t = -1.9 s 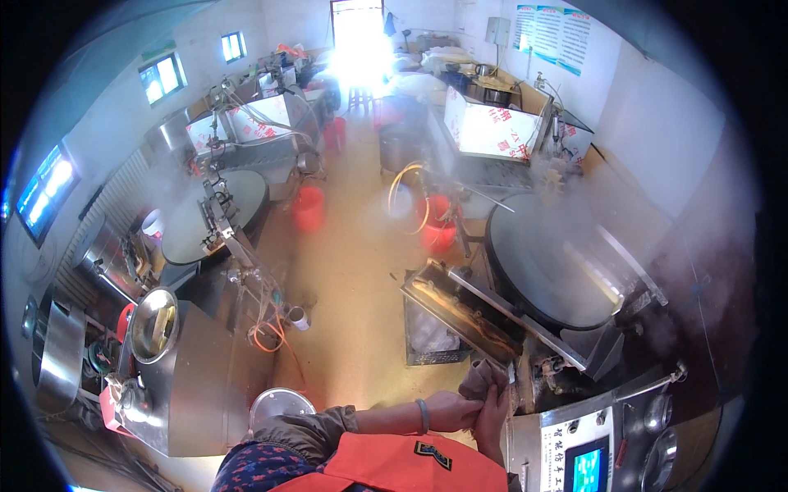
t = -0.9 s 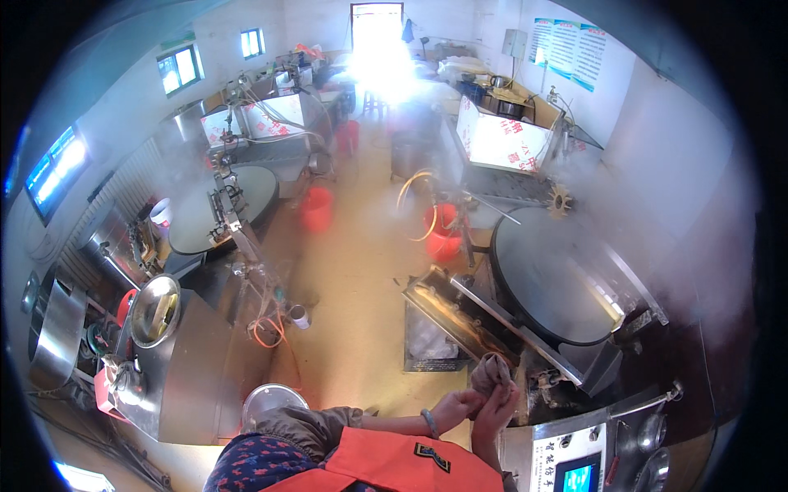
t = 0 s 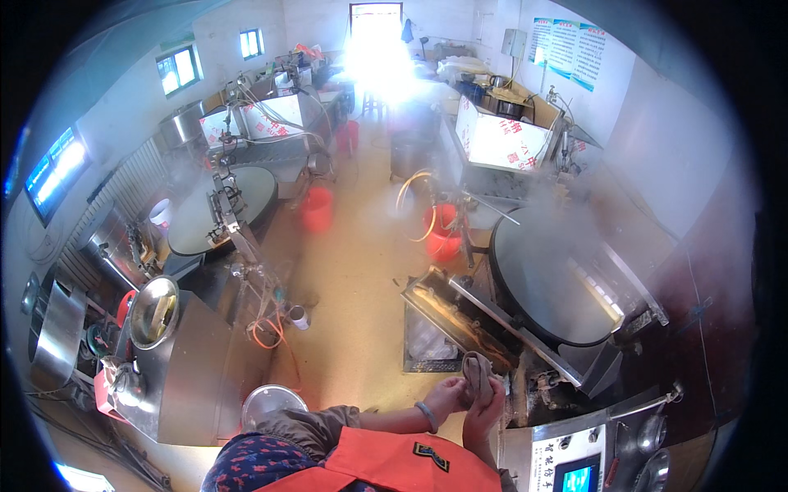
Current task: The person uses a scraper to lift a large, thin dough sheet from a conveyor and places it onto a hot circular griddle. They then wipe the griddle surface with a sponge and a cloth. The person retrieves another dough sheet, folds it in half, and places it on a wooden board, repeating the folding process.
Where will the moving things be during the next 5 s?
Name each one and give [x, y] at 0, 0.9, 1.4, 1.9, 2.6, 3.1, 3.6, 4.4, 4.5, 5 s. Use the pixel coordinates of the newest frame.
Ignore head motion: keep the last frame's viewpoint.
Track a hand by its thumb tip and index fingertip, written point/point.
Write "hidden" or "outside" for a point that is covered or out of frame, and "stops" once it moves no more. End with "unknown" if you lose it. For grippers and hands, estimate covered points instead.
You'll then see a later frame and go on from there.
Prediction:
brown cloth: [477, 378] [476, 397] [468, 406] [482, 404] [502, 401] [495, 433] [493, 452] outside outside hidden
left hand: [466, 383]/[474, 382] [487, 412]/[492, 408] [474, 435]/[481, 432] [486, 440]/[501, 430] [500, 440]/[504, 435] [495, 453]/[501, 445] [489, 452]/[500, 447] [439, 415]/[439, 411] [415, 414]/[414, 412] [374, 383]/[366, 390]
right hand: [481, 390]/[491, 381] [489, 396]/[487, 387] [489, 414]/[489, 405] [497, 430]/[508, 415] [515, 424]/[515, 415] [502, 432]/[508, 426] [507, 444]/[513, 443] outside outside [500, 411]/[502, 405]

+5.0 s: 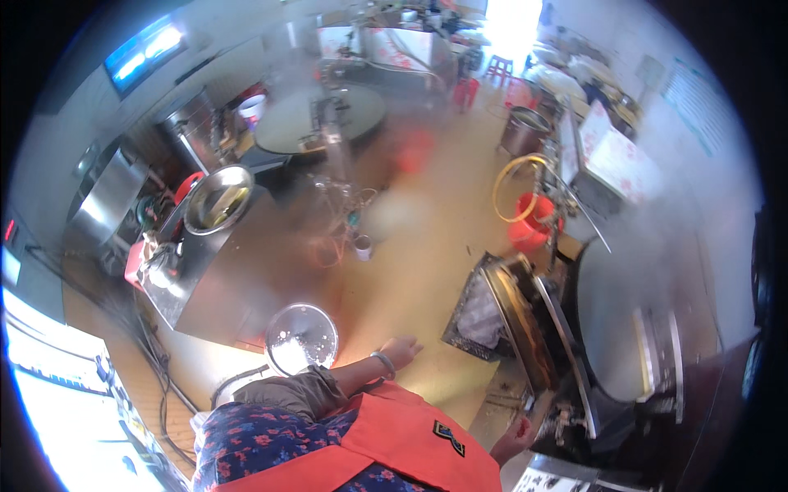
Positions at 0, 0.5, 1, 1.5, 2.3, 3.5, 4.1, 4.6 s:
left hand: [421, 346]/[410, 349] [354, 288]/[356, 288] [364, 263]/[363, 262] [393, 199]/[391, 201] [439, 145]/[437, 147] [495, 91]/[493, 93] [495, 78]/[494, 80] [517, 83]/[516, 84]
right hand: [519, 424]/[523, 419] [479, 315]/[479, 309] [483, 237]/[484, 233] [507, 210]/[507, 207] [511, 147]/[514, 147] [529, 101]/[529, 104] [533, 84]/[533, 86] [551, 92]/[550, 94]

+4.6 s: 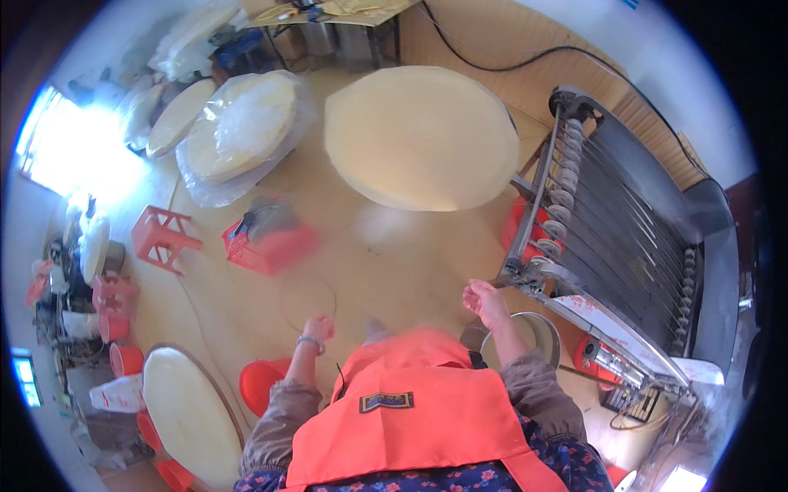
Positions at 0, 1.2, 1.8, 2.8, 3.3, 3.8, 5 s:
bunch of large round dough sheets: [421, 138] [418, 126] [406, 112] [413, 138] [414, 135] [412, 133] [408, 131]
left hand: [331, 324]/[332, 325] [344, 185]/[342, 189] [364, 125]/[364, 127] [346, 180]/[348, 181] [346, 175]/[342, 174] [348, 167]/[344, 168] [367, 156]/[360, 153]
right hand: [474, 284]/[471, 282] [464, 220]/[463, 224] [483, 187]/[478, 186] [458, 224]/[455, 228] [454, 220]/[450, 226] [454, 221]/[450, 225] [441, 209]/[432, 213]

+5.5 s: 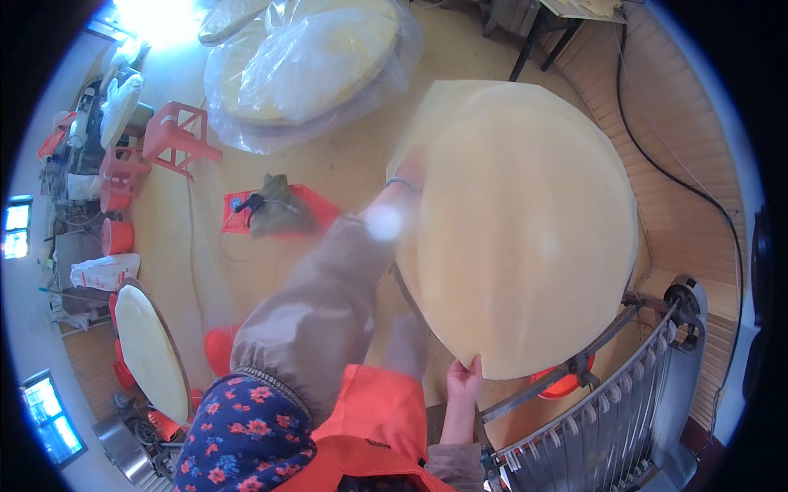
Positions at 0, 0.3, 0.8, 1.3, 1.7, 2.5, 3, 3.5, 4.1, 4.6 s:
left hand: [430, 168]/[424, 156] [427, 161]/[420, 160] [427, 168]/[421, 165] [434, 178]/[432, 174] [417, 227]/[420, 226] [433, 248]/[431, 235] [453, 242]/[445, 223] [428, 218]/[430, 212] [497, 215]/[492, 180] [421, 211]/[414, 193]
right hand: [479, 356]/[477, 350] [477, 357]/[476, 350] [477, 356]/[475, 351] [478, 356]/[474, 351] [476, 356]/[473, 351] [472, 364]/[462, 359] [480, 353]/[462, 324] [486, 355]/[487, 347] [505, 366]/[504, 358] [479, 355]/[478, 348]

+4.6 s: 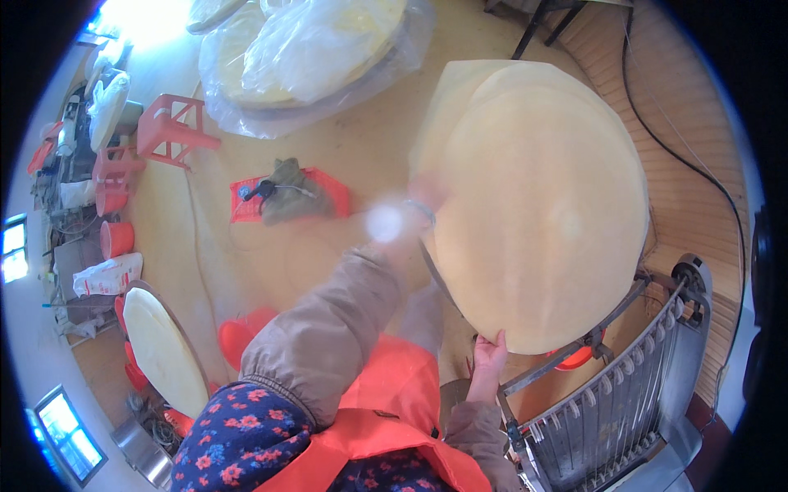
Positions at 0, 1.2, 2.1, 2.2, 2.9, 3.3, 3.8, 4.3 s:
bunch of large round dough sheets: [537, 212] [549, 189] [545, 200] [545, 201] [552, 232] [571, 235] [635, 211] [629, 201]
left hand: [445, 191]/[436, 173] [478, 115]/[477, 108] [472, 156]/[473, 162] [465, 147]/[466, 148] [457, 187]/[458, 182] [496, 164]/[493, 162] [640, 128]/[639, 126] [574, 106]/[574, 94]
right hand: [503, 331]/[502, 324] [478, 319]/[472, 313] [476, 324]/[472, 315] [476, 323]/[472, 315] [470, 304]/[461, 297] [518, 335]/[521, 328] [637, 344]/[637, 344] [599, 400]/[607, 390]

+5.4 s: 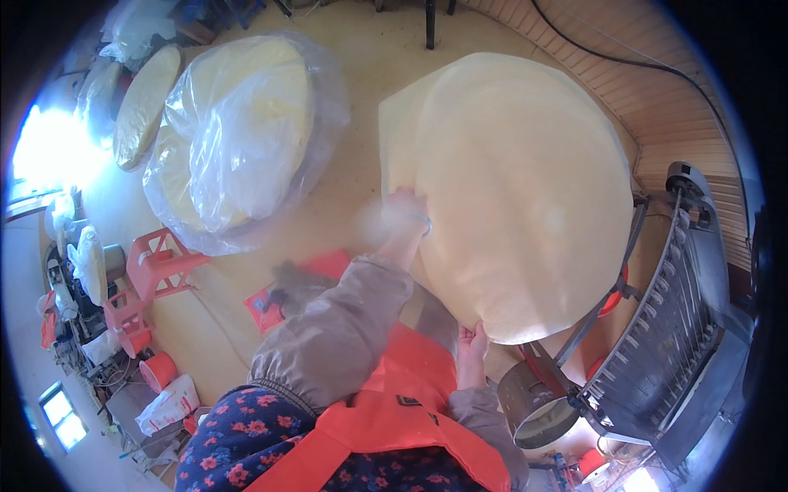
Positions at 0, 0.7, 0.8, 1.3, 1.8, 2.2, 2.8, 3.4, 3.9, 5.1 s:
bunch of large round dough sheets: [523, 203] [525, 203] [524, 204] [533, 201] [537, 198] [534, 192] [536, 196] [535, 198] [542, 212] [660, 204]
left hand: [422, 201]/[411, 200] [437, 225]/[424, 222] [446, 240]/[435, 239] [465, 244]/[455, 236] [474, 227]/[461, 217] [462, 213]/[445, 199] [457, 216]/[449, 202] [441, 158]/[461, 162] [466, 237]/[459, 232] [657, 72]/[656, 69]
right hand: [481, 321]/[485, 319] [482, 321]/[480, 318] [484, 322]/[479, 320] [470, 300]/[488, 278] [511, 279]/[513, 273] [510, 276]/[514, 270] [524, 280]/[528, 268] [517, 287]/[520, 272] [459, 330]/[456, 318] [700, 311]/[697, 305]

